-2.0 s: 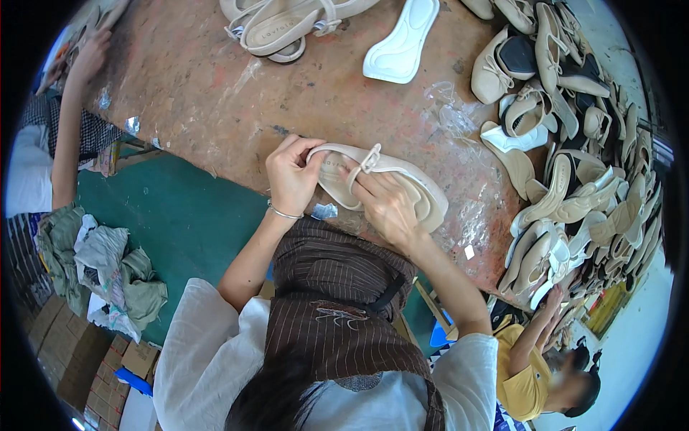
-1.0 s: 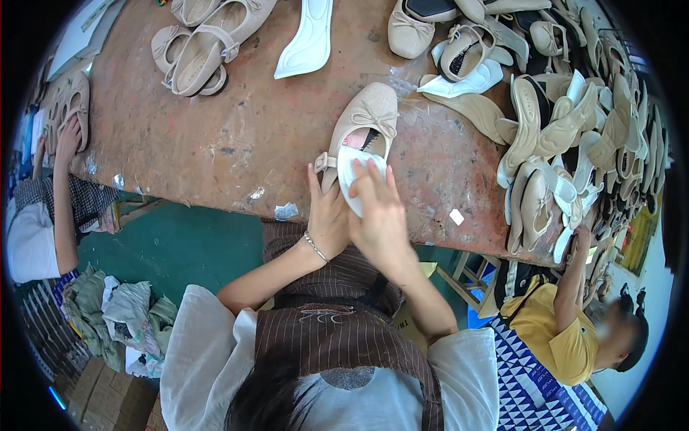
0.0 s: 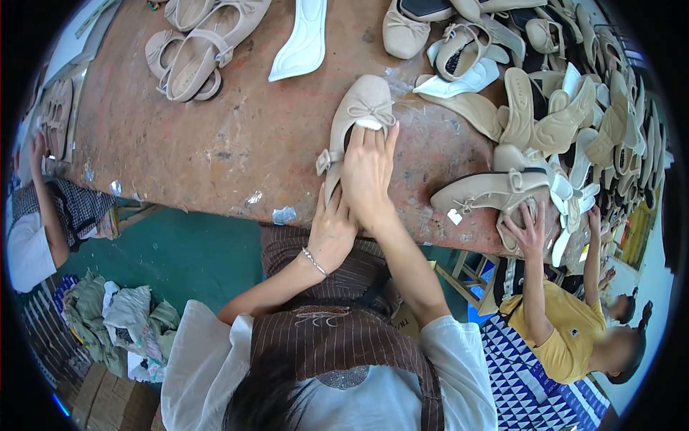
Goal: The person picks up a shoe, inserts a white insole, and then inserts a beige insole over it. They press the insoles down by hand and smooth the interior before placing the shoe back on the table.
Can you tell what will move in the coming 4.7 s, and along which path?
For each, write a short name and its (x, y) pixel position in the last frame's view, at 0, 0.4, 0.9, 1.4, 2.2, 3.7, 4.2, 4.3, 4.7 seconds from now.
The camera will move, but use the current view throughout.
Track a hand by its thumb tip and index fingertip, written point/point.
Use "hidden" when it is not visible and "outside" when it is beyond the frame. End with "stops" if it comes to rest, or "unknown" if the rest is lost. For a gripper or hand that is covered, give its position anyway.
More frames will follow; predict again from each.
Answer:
beige strap shoe with bow: (357, 129) (357, 134) (361, 137) (415, 132) (382, 127) hidden hidden hidden hidden
beige insole with white underside: (368, 126) (367, 131) (365, 138) (422, 132) hidden hidden hidden hidden hidden
beige strap shoe with bow: (490, 192) (490, 192) (490, 192) (504, 154) (467, 161) hidden hidden hidden hidden
pair of beige strap shoes: hidden (523, 205) (523, 205) (505, 203) (448, 200) (209, 36) stops
beige strap shoe with bow: (461, 51) (461, 51) (461, 51) (461, 51) (461, 51) (453, 52) (364, 180) (376, 186) (361, 185)
beige insole with white underside: hidden hidden (518, 111) (518, 111) (518, 111) (490, 118) (522, 190) (506, 198) (477, 235)
beige insole with white underside: hidden hidden hidden hidden hidden hidden (540, 188) (538, 193) (520, 168)
left hand: (356, 224)/(359, 198) (351, 214)/(353, 187) (393, 196)/(388, 153) (458, 186)/(462, 169) (394, 208)/(383, 196) (428, 45)/(439, 34) (318, 167)/(337, 152) (354, 170)/(370, 150) (477, 177)/(474, 153)
right hand: (356, 151)/(363, 130) (354, 142)/(360, 130) (422, 179)/(422, 153) (479, 220)/(482, 224) (456, 231)/(457, 234) (494, 139)/(505, 142) (533, 200)/(544, 193) (515, 201)/(520, 191) (494, 221)/(481, 223)

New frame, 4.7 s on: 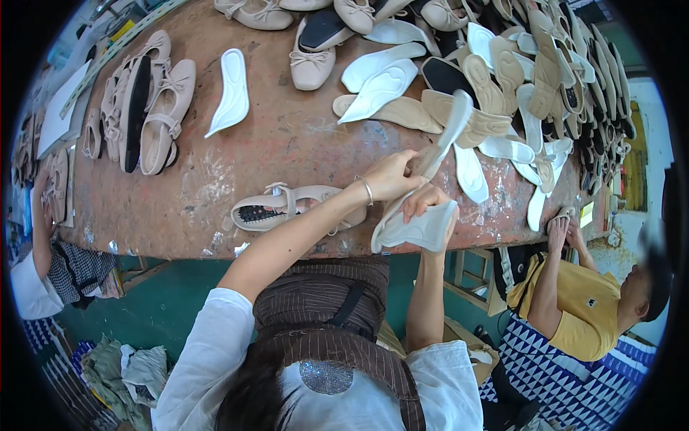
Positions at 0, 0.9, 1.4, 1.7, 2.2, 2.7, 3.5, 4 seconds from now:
beige insole with white underside: (415, 226) (446, 253) (432, 219) (360, 189) (304, 217) (290, 211) (292, 212) (296, 211)
beige insole with white underside: (441, 145) (439, 110) (420, 92) stops
left hand: (420, 174)/(414, 153) (411, 172)/(419, 160) (241, 212)/(241, 205) (261, 226)/(262, 196) (262, 219)/(240, 195) (264, 212)/(247, 195) (262, 205)/(251, 201) (252, 198)/(249, 199)
right hand: (432, 208)/(423, 215) (467, 243)/(458, 233) (451, 204)/(434, 187) (373, 211)/(383, 174) (311, 230)/(303, 220) (291, 215)/(283, 209) (293, 225)/(284, 213) (307, 228)/(294, 207)

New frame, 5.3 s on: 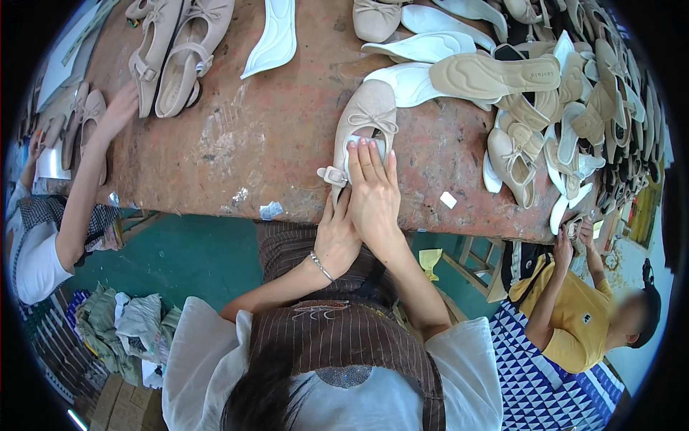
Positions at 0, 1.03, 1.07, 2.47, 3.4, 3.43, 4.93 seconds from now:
beige insole with white underside: (493, 75) (493, 75) (493, 75) (447, 111) (446, 101) stops
beige strap shoe with bow: hidden hidden hidden outside (332, 153) (328, 155) (314, 159)
beige insole with white underside: (409, 84) (409, 84) (409, 84) (526, 173) (450, 177) (423, 155) (318, 168)
left hand: (364, 225)/(368, 196) (361, 221)/(361, 195) (362, 220)/(361, 193) (468, 102)/(463, 99) (369, 187)/(366, 166) (357, 187)/(354, 167) (277, 147)/(260, 135)
right hand: (357, 179)/(356, 142) (353, 145)/(357, 128) (355, 140)/(359, 127) (555, 164)/(556, 151) (457, 178)/(445, 147) (440, 183)/(434, 152) (309, 170)/(300, 161)

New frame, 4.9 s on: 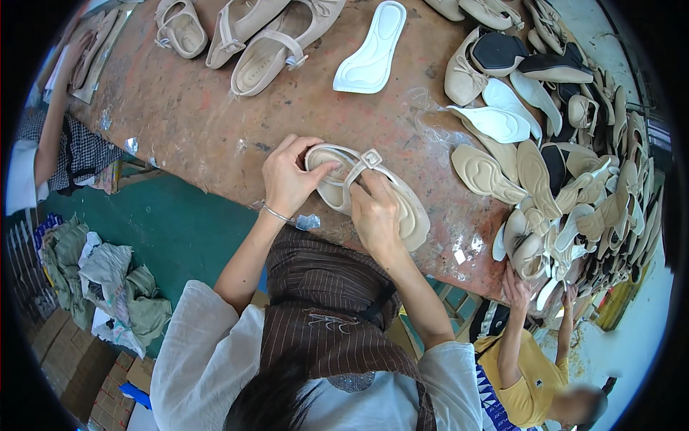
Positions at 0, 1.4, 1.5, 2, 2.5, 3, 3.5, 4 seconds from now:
beige insole with white underside: (488, 176) (488, 176) (488, 176) (488, 176) (488, 176) (488, 176) (478, 221) (476, 237)
beige strap shoe with bow: (366, 189) (404, 162) (405, 161) (406, 160) (407, 154) (317, 18) (282, 31) (282, 31)
beige insole with white underside: (366, 197) (399, 195) (409, 165) (413, 165) hidden hidden hidden hidden
beige shoe with black sole: (500, 52) (500, 52) (500, 52) (500, 52) (500, 52) (500, 52) (497, 45) (372, 172)
left hand: (333, 163)/(319, 144) (381, 256)/(393, 225) (382, 256)/(393, 225) (382, 257)/(389, 223) (382, 259)/(393, 223) (318, 111)/(310, 103) (479, 63)/(489, 34) (391, 195)/(400, 202)
right hand: (356, 196)/(350, 184) (393, 215)/(401, 190) (401, 185)/(407, 163) (398, 194)/(410, 170) (407, 170)/(407, 170) (497, 200)/(491, 191) (496, 218)/(495, 203) (495, 226)/(476, 205)

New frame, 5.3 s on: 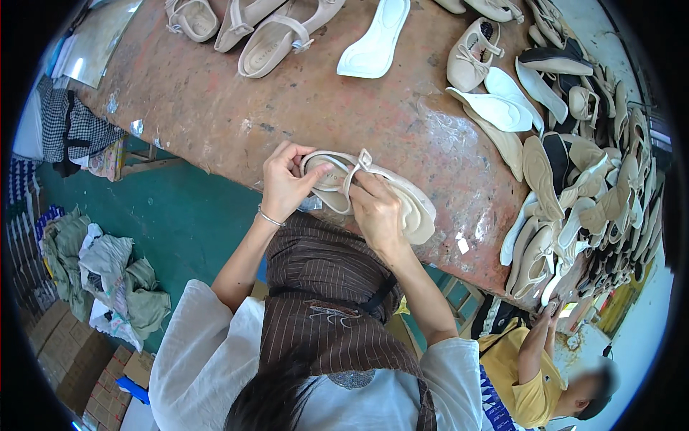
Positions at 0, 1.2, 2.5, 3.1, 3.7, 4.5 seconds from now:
beige insole with white underside: (371, 197) (368, 195) (391, 198) (398, 184) hidden hidden
beige shoe with black sole: (368, 185) (368, 189) (391, 148) (400, 157) (395, 152) (396, 152)
left hand: (326, 165)/(314, 154) (330, 171)/(317, 155) (377, 242)/(387, 204) (371, 239)/(376, 210) stops
right hand: (352, 197)/(348, 186) (350, 193)/(344, 180) (394, 208)/(405, 207) (386, 203)/(386, 175) (388, 170)/(394, 153) (389, 171)/(392, 149)

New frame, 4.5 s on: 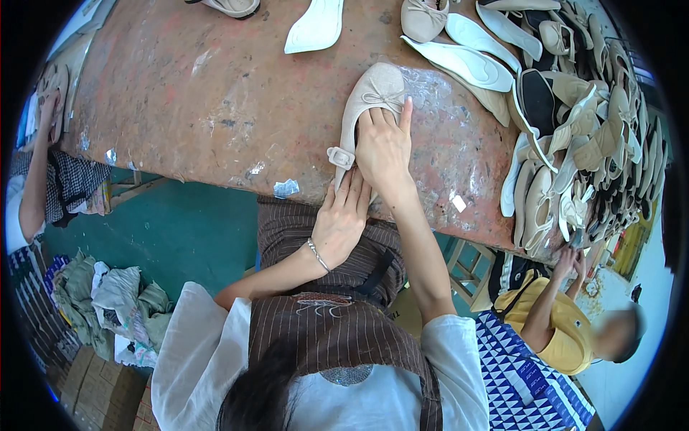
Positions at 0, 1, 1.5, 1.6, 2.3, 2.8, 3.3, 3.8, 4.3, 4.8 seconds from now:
beige shoe with black sole: (369, 121) (348, 118) (362, 114) (359, 112) (457, 146) outside hidden hidden hidden hidden
bunch of beige strap shoes: (535, 207) (535, 207) (523, 204) (520, 198) (520, 204) (179, 1) stops
beige strap shoe with bow: hidden outside outside outside outside outside outside outside (316, 136) (366, 159)
beige insole with white underside: (480, 39) (480, 39) (480, 39) (480, 39) (480, 39) (480, 39) (480, 39) (483, 42) (472, 62) (459, 199)
white insole: (461, 65) (461, 65) (461, 65) (461, 65) (461, 65) (461, 65) (466, 67) (480, 96) stops
left hand: (363, 214)/(361, 186) (363, 219)/(358, 173) (387, 161)/(392, 125) (383, 158)/(386, 121) (451, 234)/(446, 152) (134, 22)/(113, 8) outside outside (345, 156)/(329, 116) (289, 149)/(286, 125)
right hand: (364, 141)/(363, 117) (350, 125)/(355, 107) (521, 231)/(543, 226) (516, 223)/(534, 215) (522, 247)/(520, 246) (227, 94)/(203, 50) (442, 87)/(442, 68) (471, 50)/(475, 41) (477, 58)/(508, 55) (457, 188)/(462, 159)

